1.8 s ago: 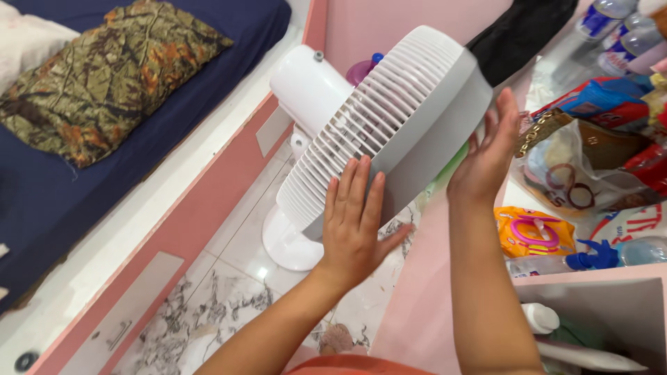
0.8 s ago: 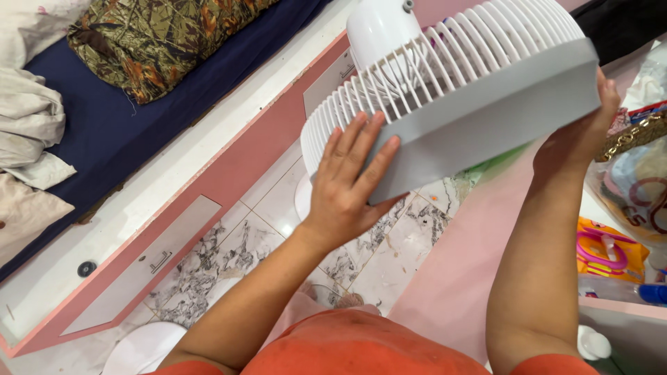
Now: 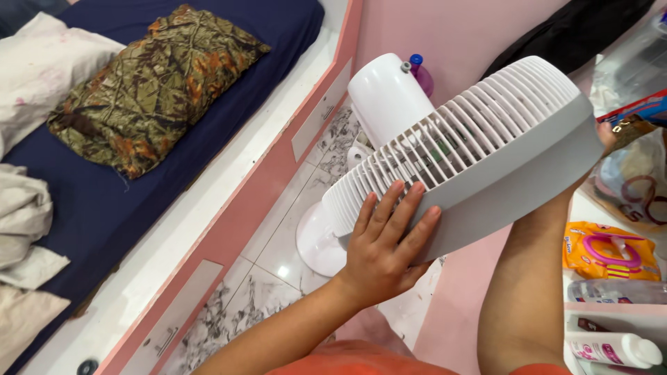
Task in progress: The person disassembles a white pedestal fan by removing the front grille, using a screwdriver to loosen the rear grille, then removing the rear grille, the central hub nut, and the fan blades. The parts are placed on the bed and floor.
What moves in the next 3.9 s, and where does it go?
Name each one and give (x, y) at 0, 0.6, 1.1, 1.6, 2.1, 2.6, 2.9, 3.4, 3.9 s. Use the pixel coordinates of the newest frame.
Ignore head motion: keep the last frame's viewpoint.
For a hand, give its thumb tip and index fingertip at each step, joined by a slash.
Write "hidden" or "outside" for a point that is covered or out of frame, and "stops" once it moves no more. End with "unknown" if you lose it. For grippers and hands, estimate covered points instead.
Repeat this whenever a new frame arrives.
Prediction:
grey front fan grille: (505, 182) (476, 164) (439, 146) (427, 142) (426, 141) (435, 138) (442, 137) (446, 142) (439, 144)
white pedestal fan: (417, 146) (406, 115) (398, 77) (404, 61) (393, 67) (403, 76) (407, 80) (411, 84) (405, 86)
left hand: (431, 248)/(434, 207) (409, 231)/(402, 178) (359, 196)/(357, 141) (324, 175)/(314, 118) (367, 172)/(330, 109) (365, 155)/(341, 112) (368, 157)/(345, 114) (372, 160)/(347, 118) (365, 167)/(341, 121)
right hand: (597, 109)/(562, 81) (595, 121)/(566, 94) (580, 126)/(560, 104) (548, 136)/(542, 113) (533, 132)/(527, 112) (535, 126)/(509, 103) (595, 160)/(529, 167) (617, 176)/(571, 191) (606, 163)/(570, 152)

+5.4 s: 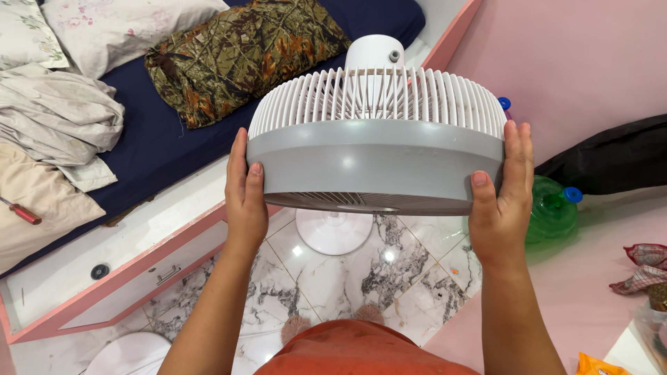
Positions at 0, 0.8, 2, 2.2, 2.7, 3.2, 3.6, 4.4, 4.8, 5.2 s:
grey front fan grille: (373, 167) (388, 163) (383, 156) (375, 156) (375, 158) (367, 161) (377, 151) (366, 203) (349, 244) (328, 259)
white pedestal fan: (373, 97) (378, 92) (383, 88) (379, 87) (380, 83) (372, 82) (386, 128) stops
left hand: (258, 162)/(243, 129) (293, 140)/(254, 97) (236, 136)/(252, 134) (233, 144)/(256, 147) (237, 139)/(251, 143) (228, 148)/(251, 152) (225, 142)/(252, 145) (242, 185)/(257, 187) (237, 206)/(251, 206) (223, 239)/(226, 229)
right hand: (477, 170)/(510, 125) (535, 158)/(499, 143) (531, 160)/(494, 147) (524, 160)/(485, 151) (518, 164)/(478, 152) (518, 167)/(481, 158) (538, 154)/(495, 143) (495, 210)/(469, 197) (468, 220)/(443, 213) (428, 231)/(419, 215)

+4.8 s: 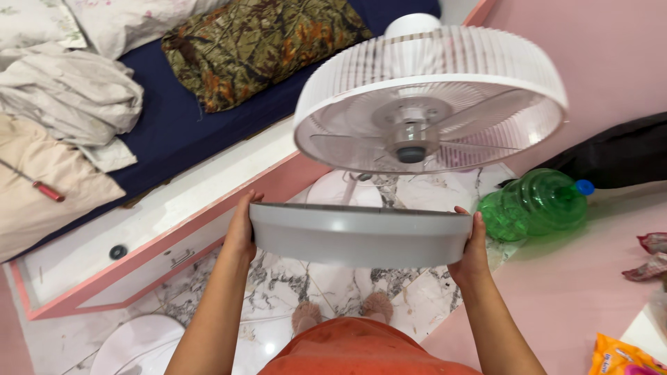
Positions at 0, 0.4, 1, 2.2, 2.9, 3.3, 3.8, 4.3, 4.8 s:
grey front fan grille: (360, 234) (340, 248) (306, 256) outside outside outside outside outside outside
left hand: (249, 192)/(263, 193) (234, 224)/(236, 215) (196, 279)/(189, 253) outside outside outside unknown
right hand: (481, 215)/(454, 208) (439, 225)/(431, 209) (389, 226)/(377, 220) outside outside outside outside outside outside

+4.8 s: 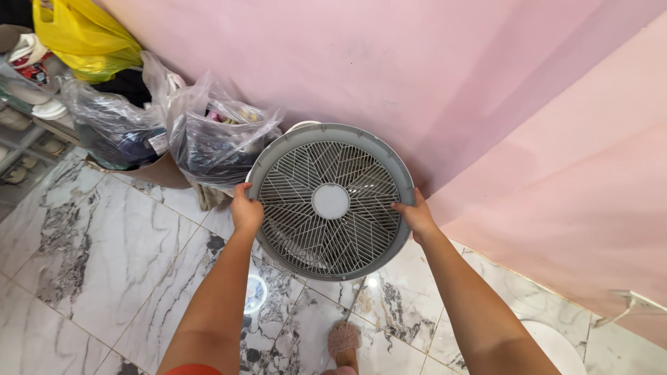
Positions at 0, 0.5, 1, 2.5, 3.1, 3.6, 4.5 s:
grey front fan grille: (330, 201) (355, 183) (355, 183) hidden hidden hidden hidden
left hand: (252, 200)/(249, 184) (372, 217)/(363, 201) outside unknown
right hand: (395, 204)/(415, 187) (448, 249)/(455, 233) outside unknown

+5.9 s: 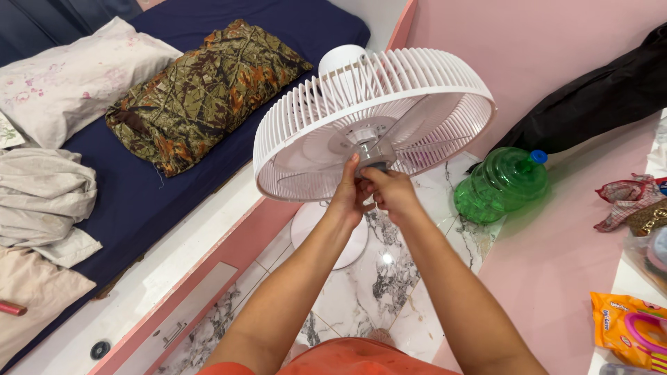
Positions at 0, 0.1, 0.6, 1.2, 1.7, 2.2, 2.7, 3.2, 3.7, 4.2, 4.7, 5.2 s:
right hand: (366, 170)/(367, 181) (365, 171)/(366, 180) (354, 178)/(381, 179) (359, 173)/(380, 179) (375, 180)/(381, 180) (386, 168)/(368, 186) (387, 170)/(369, 182) (376, 174)/(371, 184) (354, 179)/(384, 175) (377, 176)/(386, 177) (390, 176)/(372, 187) (388, 176)/(370, 185)

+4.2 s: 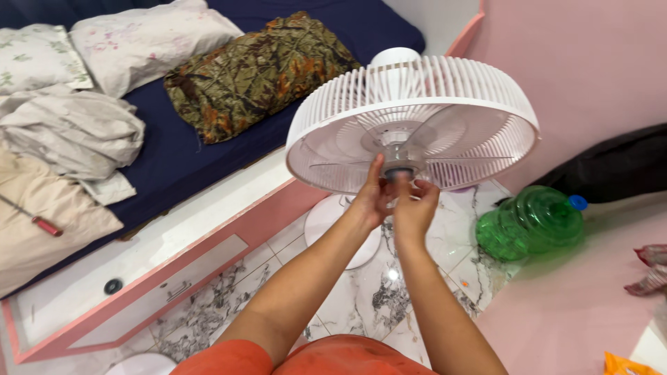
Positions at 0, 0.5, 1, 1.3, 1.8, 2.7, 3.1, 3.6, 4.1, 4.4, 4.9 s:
dark grey blade hub nut: (398, 173) (399, 175) (399, 176) (404, 176) (403, 178) (403, 177) (400, 177) (393, 194) (379, 209) (342, 227) (241, 264)
left hand: (378, 156)/(407, 175) (377, 156)/(402, 176) (377, 157)/(400, 181) (378, 159)/(405, 179) (384, 159)/(401, 190) (383, 158)/(406, 178) (381, 157)/(396, 183) (380, 159)/(393, 182) (367, 198)/(373, 196) (335, 224)/(337, 214) (231, 257)/(234, 254)
right hand: (404, 176)/(413, 180) (417, 179)/(397, 187) (414, 179)/(395, 186) (393, 175)/(413, 180) (418, 177)/(391, 186) (390, 176)/(412, 176) (415, 173)/(386, 190) (404, 180)/(392, 180) (394, 202)/(378, 197) (355, 217)/(340, 209) (250, 249)/(241, 251)

